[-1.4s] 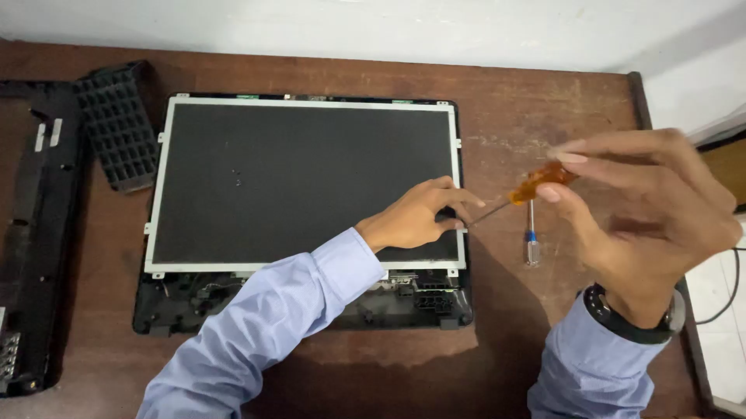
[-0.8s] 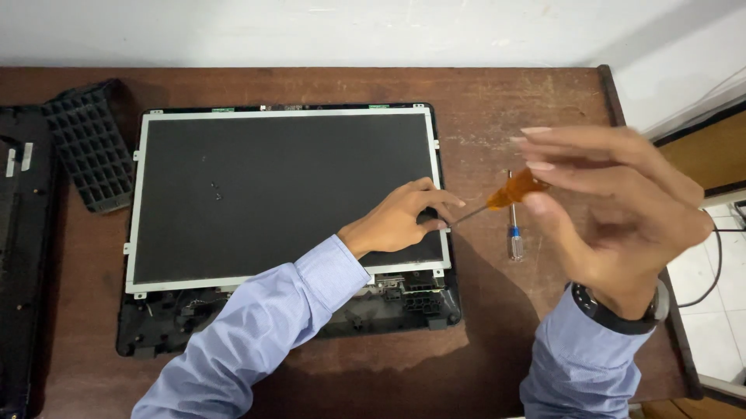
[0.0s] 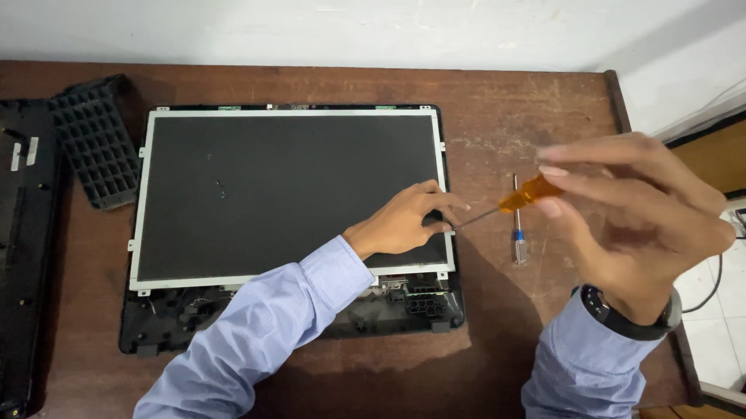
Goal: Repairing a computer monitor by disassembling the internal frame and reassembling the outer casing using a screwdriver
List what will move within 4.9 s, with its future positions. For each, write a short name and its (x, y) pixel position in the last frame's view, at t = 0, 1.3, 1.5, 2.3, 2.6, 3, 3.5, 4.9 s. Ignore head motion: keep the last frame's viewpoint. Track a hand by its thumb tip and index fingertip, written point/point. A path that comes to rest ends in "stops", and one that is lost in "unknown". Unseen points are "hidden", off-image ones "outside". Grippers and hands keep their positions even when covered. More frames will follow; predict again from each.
orange-handled screwdriver: (518, 199) (516, 199) (516, 202) (515, 197) (523, 199) (520, 200) (523, 199) (547, 200)
right hand: (535, 190)/(550, 175) (518, 192)/(559, 173) (551, 184)/(554, 191) (538, 186)/(551, 172) (538, 187)/(557, 172) (533, 188)/(559, 181) (534, 185)/(561, 171) (546, 191)/(569, 174)

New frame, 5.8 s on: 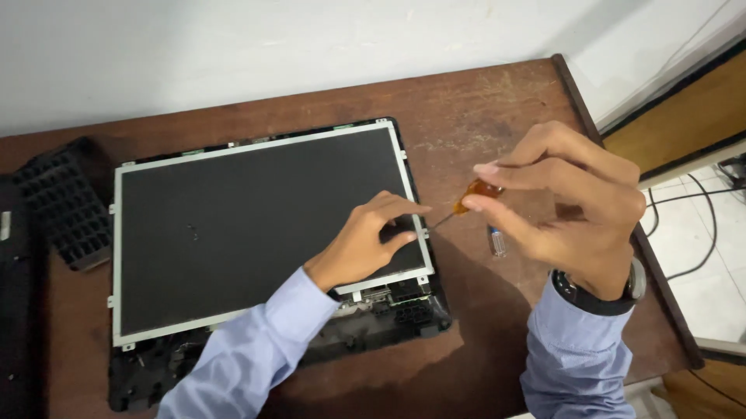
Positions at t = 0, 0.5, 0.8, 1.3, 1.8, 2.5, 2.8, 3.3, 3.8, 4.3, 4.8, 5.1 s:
orange-handled screwdriver: (467, 201) (458, 193) (448, 192) (445, 193) (441, 194) (483, 197) (497, 222) (503, 217) (520, 133) (545, 69) (495, 80) (487, 81)
small screw: hidden hidden hidden hidden hidden hidden (332, 255) (330, 260) (363, 199) (413, 131) (413, 153) (411, 153)
left hand: (415, 236)/(431, 209) (165, 259)/(159, 239) (184, 252)/(180, 242) (199, 235)/(191, 238) (222, 238)/(212, 238) (342, 259)/(348, 247) (333, 264)/(340, 250) (330, 264)/(335, 251) (365, 205)/(367, 191) (414, 135)/(427, 126) (397, 165)/(427, 134) (399, 164)/(419, 133)
right hand: (461, 193)/(488, 174) (465, 177)/(476, 149) (459, 174)/(462, 150) (446, 187)/(467, 150) (440, 190)/(459, 154) (509, 175)/(525, 152) (555, 221)/(566, 182) (561, 214)/(577, 181) (576, 83)/(613, 89) (588, 14)/(648, 23) (504, 34)/(555, 42) (495, 38)/(546, 48)

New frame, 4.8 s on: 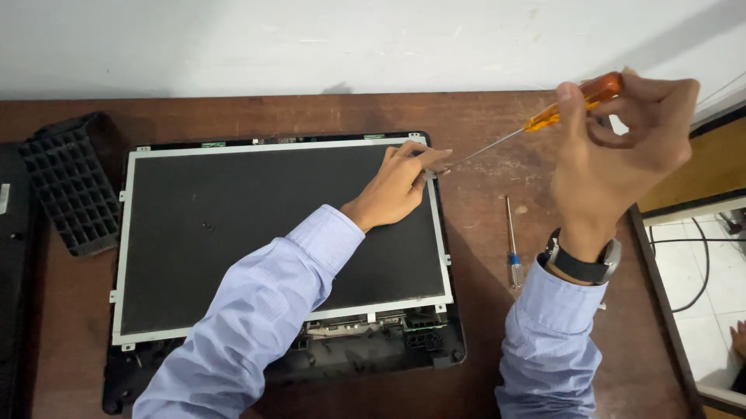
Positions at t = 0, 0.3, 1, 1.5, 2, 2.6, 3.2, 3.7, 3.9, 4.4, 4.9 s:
orange-handled screwdriver: (548, 116) (537, 115) (526, 117) (517, 116) (479, 102) stops
left hand: (415, 179)/(451, 152) (416, 178)/(442, 149) (415, 178)/(440, 147) (424, 177)/(442, 144) (435, 166)/(443, 148) (431, 174)/(446, 146) stops
right hand: (566, 69)/(623, 88) (554, 71)/(609, 91) (543, 74)/(593, 98) (527, 81)/(581, 89) (481, 62)/(508, 43) (498, 76)/(513, 41) (499, 87)/(503, 60) (486, 79)/(502, 52) (483, 76)/(509, 53) (485, 76)/(514, 43) (488, 77)/(498, 43)

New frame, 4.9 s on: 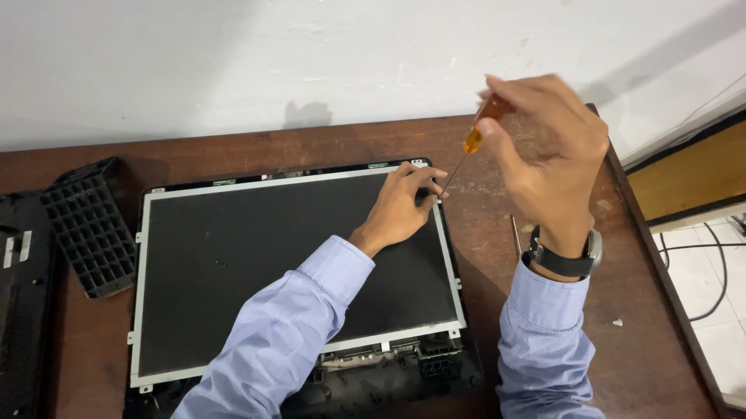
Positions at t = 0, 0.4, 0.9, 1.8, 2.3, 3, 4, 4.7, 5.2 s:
orange-handled screwdriver: (476, 137) (479, 140) (479, 138) (488, 140) (491, 141) (485, 140) (488, 144) stops
right hand: (479, 113)/(487, 82) (474, 115)/(492, 91) (475, 108)/(494, 90) (483, 111)/(498, 90) (479, 112)/(499, 92) (490, 118)/(496, 95) (481, 119)/(502, 91) (491, 118)/(500, 96) (488, 122)/(512, 101)

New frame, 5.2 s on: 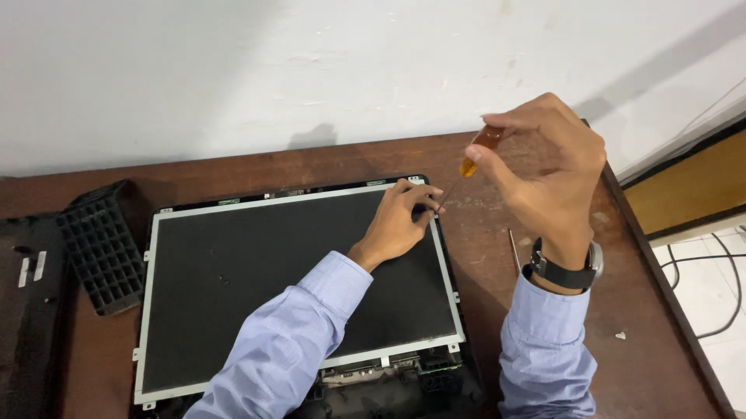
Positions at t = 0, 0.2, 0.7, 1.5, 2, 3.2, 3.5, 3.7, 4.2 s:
orange-handled screwdriver: (472, 161) (472, 158) (475, 160) (472, 162) (474, 159) (464, 160) (466, 161) (462, 158) (450, 159)
left hand: (431, 214)/(443, 192) (432, 213)/(443, 192) (429, 215)/(442, 193) (432, 215)/(442, 191) (430, 216)/(441, 193) (432, 214)/(442, 190) (411, 203)/(425, 169) (415, 202)/(425, 171) (413, 216)/(422, 190)
right hand: (467, 141)/(487, 123) (479, 140)/(485, 118) (476, 137)/(480, 119) (467, 143)/(483, 122) (482, 141)/(481, 119) (463, 139)/(474, 122) (469, 139)/(482, 119) (465, 143)/(470, 122) (447, 152)/(453, 121)

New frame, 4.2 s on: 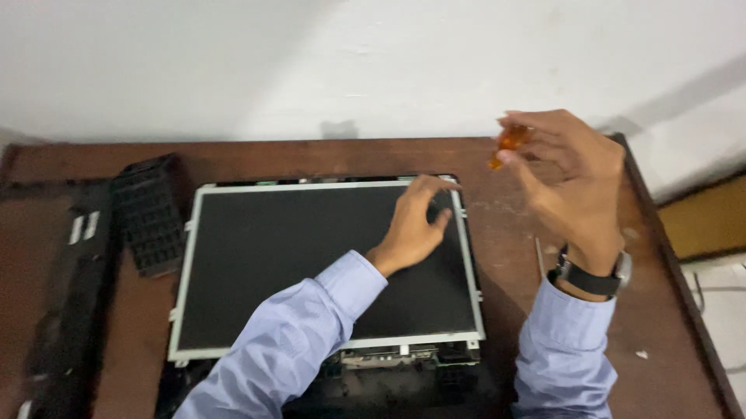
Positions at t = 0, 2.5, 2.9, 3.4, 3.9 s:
orange-handled screwdriver: (500, 156) (185, 71) (177, 77) (198, 73) (116, 87)
small screw: hidden (38, 170) (45, 166) (66, 170) (126, 168)
left hand: (446, 213)/(459, 188) (46, 177)/(36, 175) (59, 169)/(55, 157) (73, 175)/(60, 164) (160, 175)/(160, 157)
right hand: (497, 149)/(508, 120) (213, 55)/(204, 21) (200, 51)/(197, 17) (218, 39)/(211, 40) (117, 62)/outside

